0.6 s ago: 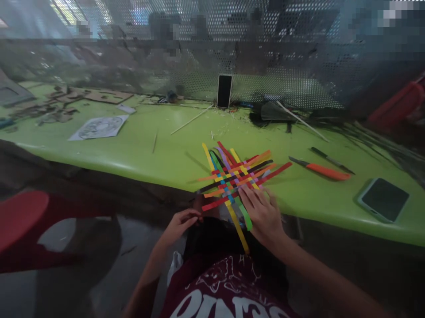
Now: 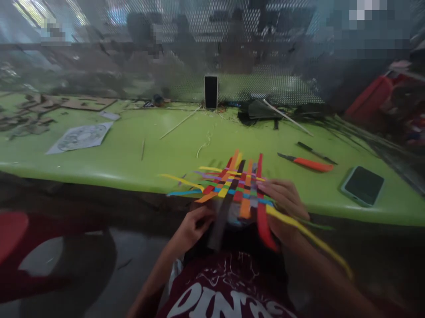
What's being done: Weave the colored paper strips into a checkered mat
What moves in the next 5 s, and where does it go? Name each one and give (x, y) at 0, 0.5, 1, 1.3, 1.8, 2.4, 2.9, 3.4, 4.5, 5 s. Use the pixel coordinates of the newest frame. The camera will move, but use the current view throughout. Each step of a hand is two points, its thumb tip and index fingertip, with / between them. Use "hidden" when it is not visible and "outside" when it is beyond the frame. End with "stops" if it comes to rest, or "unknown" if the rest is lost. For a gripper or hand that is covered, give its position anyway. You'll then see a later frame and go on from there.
woven colored paper strip mat: (236, 185) (229, 165) (232, 173) (228, 173) (223, 170) stops
left hand: (213, 219)/(215, 219) (204, 171)/(209, 171) (232, 169)/(225, 165) (232, 168)/(224, 163) (233, 163)/(229, 158) (233, 163)/(229, 156) (233, 163)/(229, 157) (233, 164)/(231, 160) (231, 163)/(231, 157) (232, 163)/(231, 167)
right hand: (262, 195)/(258, 186) (243, 174)/(238, 167) (252, 182)/(245, 182) (232, 157)/(230, 154) (235, 159)/(233, 156) (235, 158)/(232, 153) (239, 160)/(238, 156) (241, 157)/(239, 151) (247, 160)/(233, 159) (248, 159)/(235, 160)

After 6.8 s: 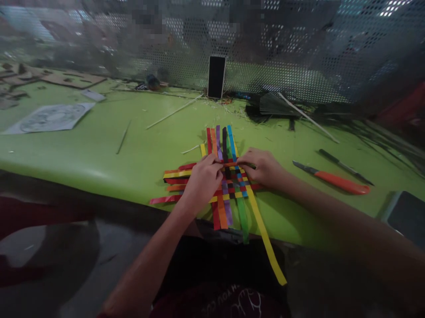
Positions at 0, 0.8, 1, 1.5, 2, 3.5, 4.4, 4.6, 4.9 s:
left hand: (218, 169)/(226, 170) (219, 169)/(228, 167) (220, 168)/(227, 169) (247, 194)/(247, 191) (247, 181)/(247, 178) stops
right hand: (241, 165)/(234, 167) (242, 161)/(237, 162) (244, 161)/(238, 162) (240, 164)/(234, 163) (243, 160)/(241, 158) (243, 160)/(243, 160) (245, 161)/(242, 158) (244, 161)/(245, 161) (245, 161)/(242, 159)

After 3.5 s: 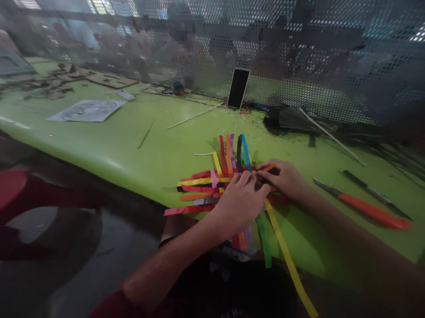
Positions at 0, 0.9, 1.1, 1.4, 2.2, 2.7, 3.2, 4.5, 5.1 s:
right hand: (259, 171)/(258, 171) (260, 172)/(257, 169) (260, 172)/(260, 173) (261, 172)/(257, 170) (263, 170)/(260, 165) (264, 171)/(268, 156) (267, 179)/(256, 179) (268, 175)/(253, 173) (272, 173)/(256, 172)

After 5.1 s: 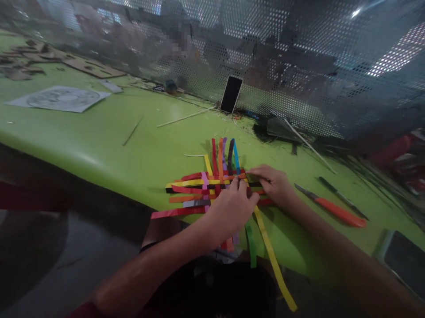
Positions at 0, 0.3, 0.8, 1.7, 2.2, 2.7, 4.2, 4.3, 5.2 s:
left hand: (246, 199)/(247, 196) (245, 199)/(246, 197) (248, 198)/(248, 196) (250, 198)/(246, 189) (249, 198)/(245, 184) (247, 197)/(245, 186) (248, 197)/(245, 190) (248, 197)/(244, 190) (246, 196)/(241, 194)
right hand: (260, 177)/(246, 176) (258, 181)/(242, 181) (248, 180)/(244, 186) (248, 186)/(238, 179) (251, 184)/(239, 178) (243, 191)/(239, 181) (246, 177)/(237, 176) (244, 181)/(237, 176) (241, 176)/(234, 177)

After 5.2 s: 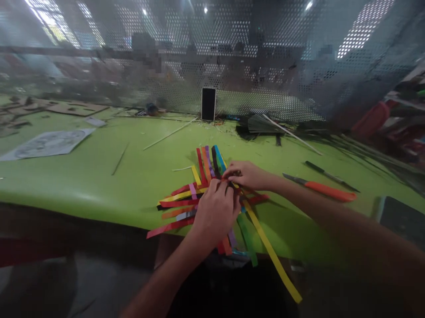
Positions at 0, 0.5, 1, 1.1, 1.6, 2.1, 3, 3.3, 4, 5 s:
left hand: (236, 195)/(233, 194) (237, 193)/(232, 198) (235, 194)/(232, 200) (235, 194)/(232, 200) (234, 194)/(232, 199) (210, 181)/(218, 175) (212, 189)/(213, 189) (214, 188)/(216, 184) (207, 189)/(212, 187) (207, 193)/(216, 190)
right hand: (229, 177)/(223, 180) (225, 172)/(235, 175) (231, 179)/(235, 179) (229, 179)/(233, 180) (227, 177)/(230, 178) (227, 177)/(221, 179) (238, 181)/(227, 184) (235, 182)/(226, 185) (220, 180)/(218, 180) (218, 181)/(209, 183)

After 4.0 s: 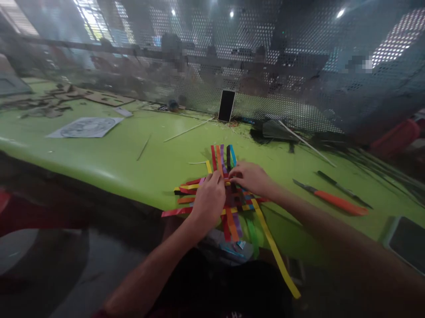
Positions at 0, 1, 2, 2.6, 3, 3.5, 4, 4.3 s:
right hand: (231, 178)/(229, 178) (229, 179)/(221, 180) (231, 179)/(233, 180) (226, 179)/(231, 178) (236, 176)/(230, 177) (253, 182)/(238, 183) (246, 181)/(236, 187) (244, 181)/(236, 178)

